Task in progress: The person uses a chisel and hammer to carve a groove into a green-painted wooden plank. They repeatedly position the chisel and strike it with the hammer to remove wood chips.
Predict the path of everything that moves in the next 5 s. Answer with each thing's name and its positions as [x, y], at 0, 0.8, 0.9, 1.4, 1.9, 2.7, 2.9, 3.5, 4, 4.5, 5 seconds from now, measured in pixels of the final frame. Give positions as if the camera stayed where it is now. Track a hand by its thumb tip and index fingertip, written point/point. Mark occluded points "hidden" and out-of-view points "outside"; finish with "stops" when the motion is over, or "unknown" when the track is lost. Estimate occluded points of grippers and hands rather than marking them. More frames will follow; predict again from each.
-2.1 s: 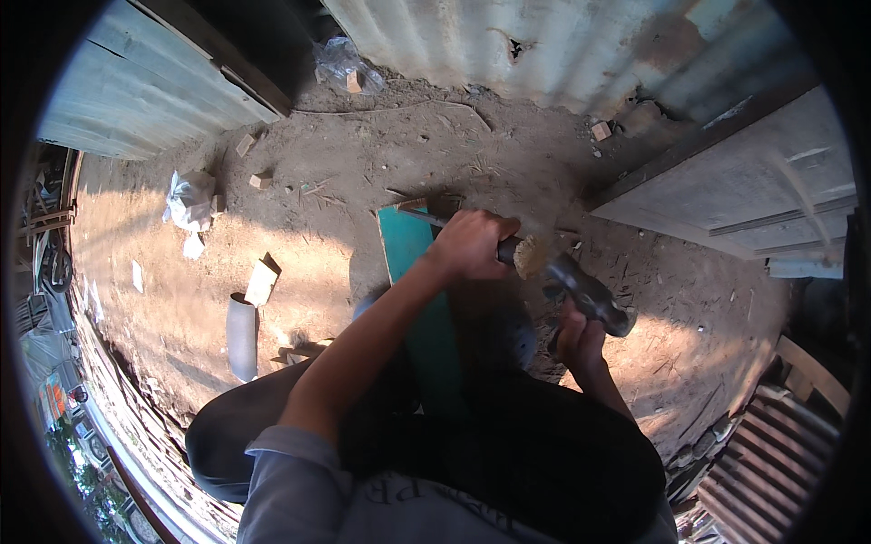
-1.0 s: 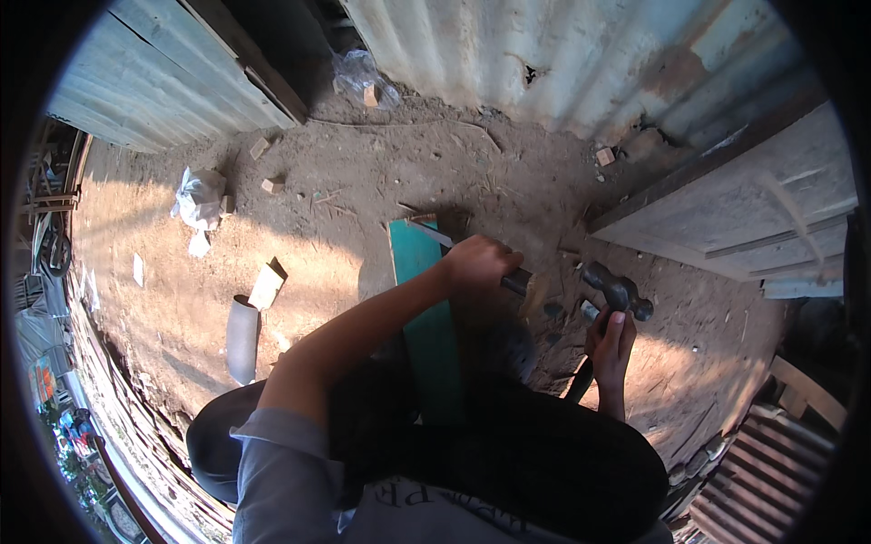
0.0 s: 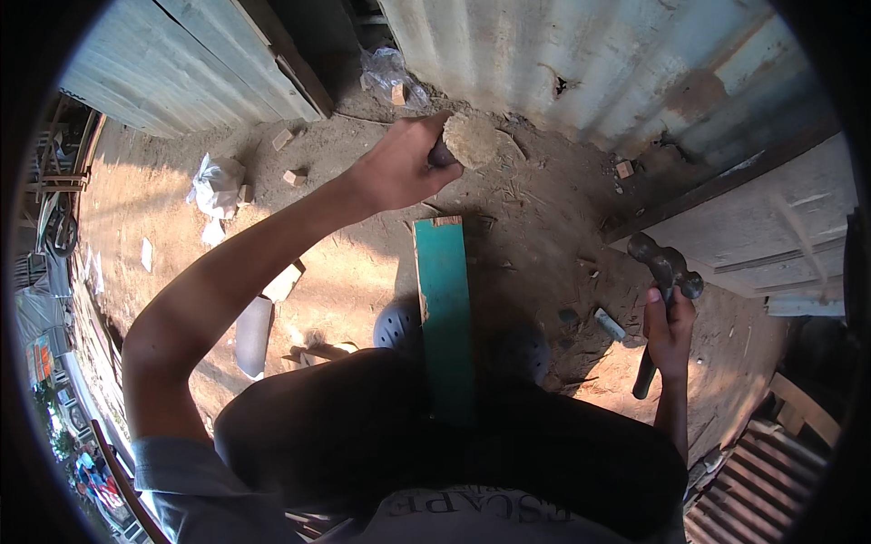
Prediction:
chisel with mushroomed wooden handle: [449, 147] [404, 196] [408, 197] [418, 198] [427, 198] [428, 200] [430, 200] [425, 197] [426, 197] [444, 208] [457, 191]
ball-peen hammer with black grip: [663, 298] [625, 314] [627, 313] [628, 313] [628, 312] [625, 312] [625, 313] [621, 312] [618, 313] [600, 297] [500, 210]
left hand: [458, 168]/[452, 138] [433, 205]/[426, 199] [436, 206]/[429, 200] [446, 205]/[442, 203] [454, 204]/[449, 200] [454, 203]/[449, 199] [455, 204]/[450, 199] [451, 202]/[447, 198] [454, 202]/[448, 196] [470, 218]/[463, 203] [477, 203]/[475, 194]
right hand: [651, 293]/[649, 295] [606, 325]/[614, 311] [607, 324]/[615, 306] [608, 323]/[618, 308] [609, 323]/[615, 309] [606, 323]/[610, 307] [604, 324]/[610, 307] [604, 323]/[609, 311] [600, 325]/[608, 312] [587, 316]/[584, 277] [509, 222]/[512, 203]

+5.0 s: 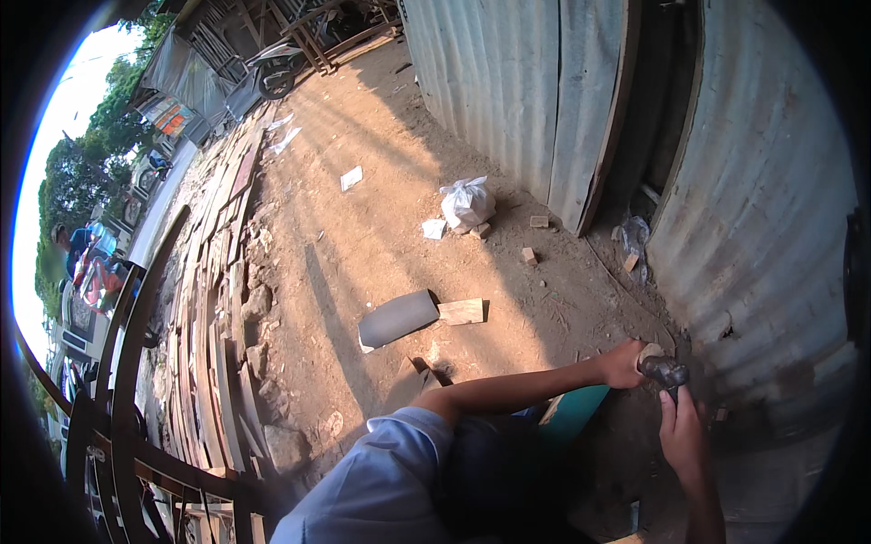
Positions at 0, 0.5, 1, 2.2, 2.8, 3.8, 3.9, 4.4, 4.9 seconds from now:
chisel with mushroomed wooden handle: [642, 362] [644, 368] [619, 346] [625, 363] [630, 358] [579, 426] [579, 423] stops
ball-peen hammer with black grip: [671, 389] [675, 399] [668, 381] [690, 385] [742, 400] [688, 400] [689, 398] [614, 496] [580, 518]
left hand: [647, 377]/[650, 371] [650, 378]/[652, 373] [625, 363]/[625, 357] [633, 380]/[642, 371] [635, 374]/[641, 371] [571, 460]/[580, 450] [567, 462]/[577, 453] [562, 450]/[569, 443] [561, 454]/[562, 446]
right hand: [674, 397]/[677, 389] [675, 402]/[680, 392] [667, 385]/[675, 382] [682, 396]/[685, 395] [717, 391]/[713, 390] [682, 403]/[683, 413] [682, 403]/[682, 414] [579, 501]/[599, 495] [523, 523]/[542, 515]

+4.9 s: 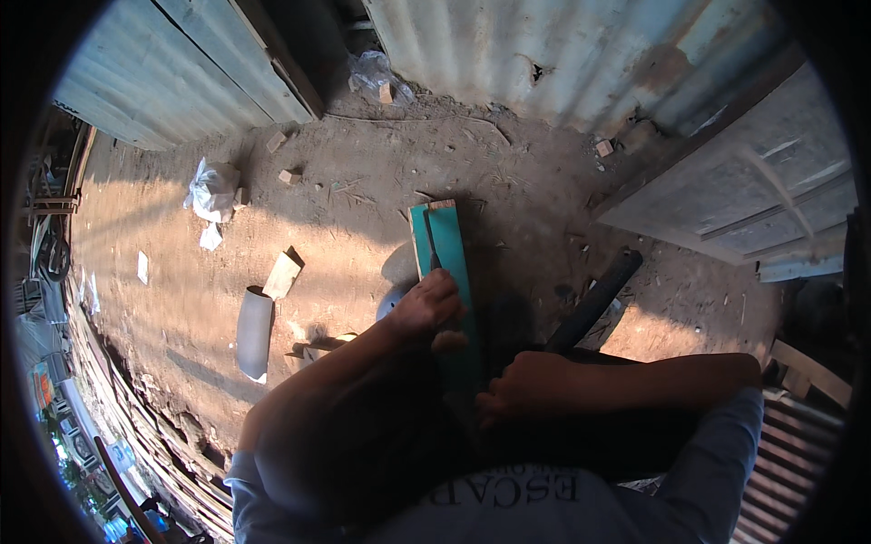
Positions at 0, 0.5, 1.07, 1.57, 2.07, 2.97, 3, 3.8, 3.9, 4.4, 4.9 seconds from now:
ball-peen hammer with black grip: [538, 364] [535, 364] [530, 350] [533, 340] [537, 337] [539, 343] [544, 349] [544, 340] [545, 334] [544, 340] [541, 342]
left hand: [460, 319]/[453, 312] [459, 334]/[456, 320] [454, 323]/[458, 312] [454, 325]/[454, 310] [468, 320]/[475, 307] [461, 327]/[470, 314] [462, 326]/[472, 314] [456, 318]/[455, 306] [454, 324]/[454, 311] [465, 328]/[468, 316] [468, 325]/[470, 316]
right hand: [486, 417]/[497, 392] [487, 404]/[503, 390] [489, 395]/[500, 385] [496, 394]/[506, 382] [492, 391]/[512, 369] [508, 402]/[513, 391] [509, 403]/[514, 392] [510, 394]/[521, 383] [508, 390]/[520, 378] [507, 391]/[524, 378] [502, 394]/[519, 381]

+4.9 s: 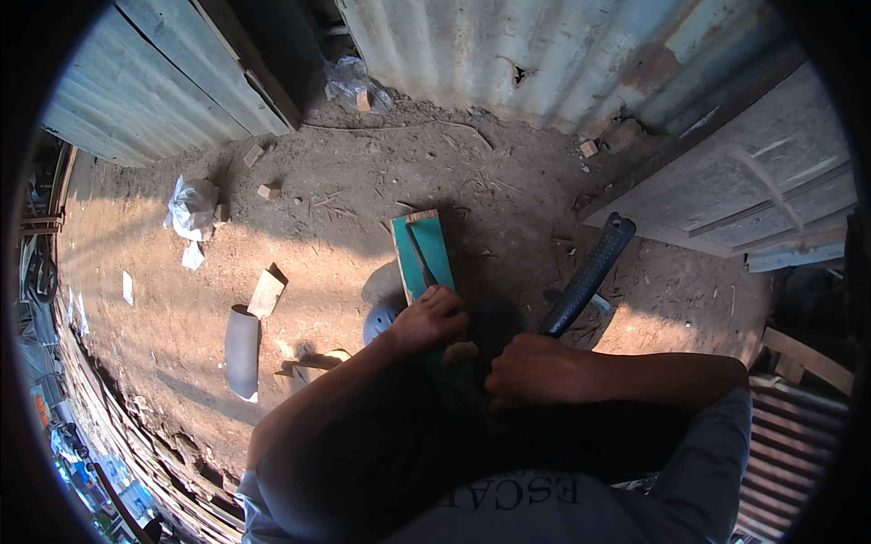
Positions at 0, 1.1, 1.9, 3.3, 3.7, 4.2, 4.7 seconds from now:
ball-peen hammer with black grip: [533, 352] [537, 346] [531, 348] [541, 386] [540, 380] [555, 353] [536, 362]
left hand: [457, 336]/[459, 327] [450, 339]/[457, 327] [457, 310]/[451, 304] [452, 329]/[455, 321] [450, 326]/[454, 315] [444, 338]/[453, 328] [445, 341]/[451, 330]
right hand: [496, 407]/[513, 392] [512, 393]/[513, 385] [490, 398]/[506, 371] [507, 433]/[518, 406] [498, 415]/[508, 391] [521, 393]/[527, 368] [504, 413]/[512, 390]

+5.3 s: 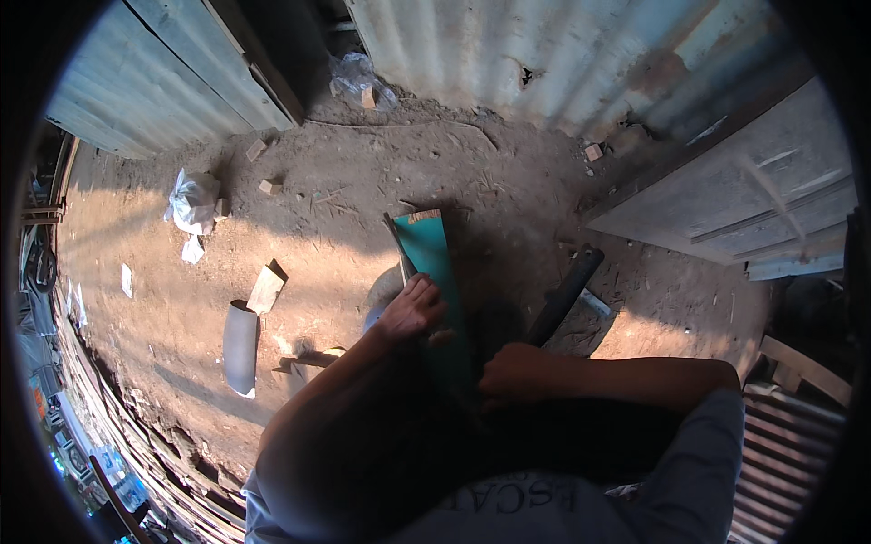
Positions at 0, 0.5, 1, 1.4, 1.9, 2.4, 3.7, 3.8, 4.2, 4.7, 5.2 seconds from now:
chisel with mushroomed wooden handle: [414, 279] [433, 277] [380, 151] [403, 184] [387, 174] [391, 176] [403, 179] [399, 178] [403, 185] [406, 184] [392, 176]
ball-peen hammer with black grip: [517, 359] [537, 336] [549, 227] [541, 201] [521, 205] [520, 210] [519, 184] [524, 147] [444, 152] [454, 121] [453, 85]
left hand: [437, 317]/[439, 307] [460, 310]/[458, 299] [416, 168]/[405, 168] [429, 195]/[427, 187] [412, 185]/[412, 176] [417, 188]/[418, 177] [426, 193]/[421, 177] [425, 194]/[421, 182] [430, 194]/[432, 175] [431, 194]/[428, 183] [417, 189]/[416, 182]
right hand: [493, 402]/[504, 393] [499, 373]/[509, 356] [534, 238]/[552, 242] [519, 211]/[542, 222] [499, 214]/[525, 222] [499, 221]/[524, 226] [500, 194]/[510, 185] [503, 166]/[508, 151] [437, 160]/[459, 151] [448, 128]/[471, 137] [440, 109]/[467, 116]

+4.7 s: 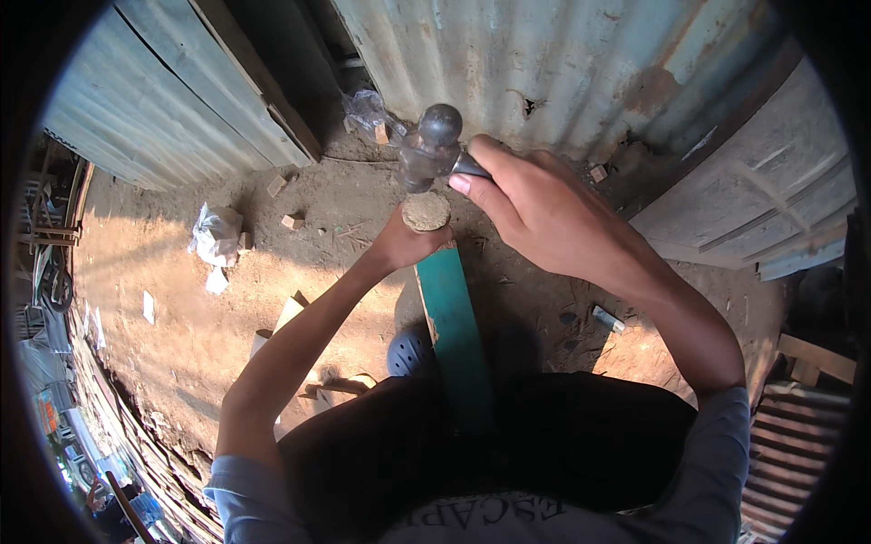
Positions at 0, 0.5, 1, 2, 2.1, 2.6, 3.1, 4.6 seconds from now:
chisel with mushroomed wooden handle: [426, 218] [413, 210] [417, 217] [402, 221] [401, 221] [399, 219] [400, 216] [422, 222]
ball-peen hammer with black grip: [470, 166] [467, 135] [471, 184] [486, 202] [486, 202] [488, 208] [489, 209] [468, 182]
left hand: [450, 226]/[447, 216] [437, 222]/[436, 216] [449, 224]/[452, 205] [432, 230]/[434, 217] [431, 231]/[434, 217] [431, 232]/[436, 210] [435, 233]/[439, 210] [442, 225]/[440, 221]
right hand: [465, 174]/[485, 179] [458, 159]/[481, 162] [465, 200]/[490, 204] [478, 220]/[487, 211] [478, 218]/[492, 214] [480, 222]/[501, 225] [481, 225]/[502, 227] [465, 193]/[481, 183]

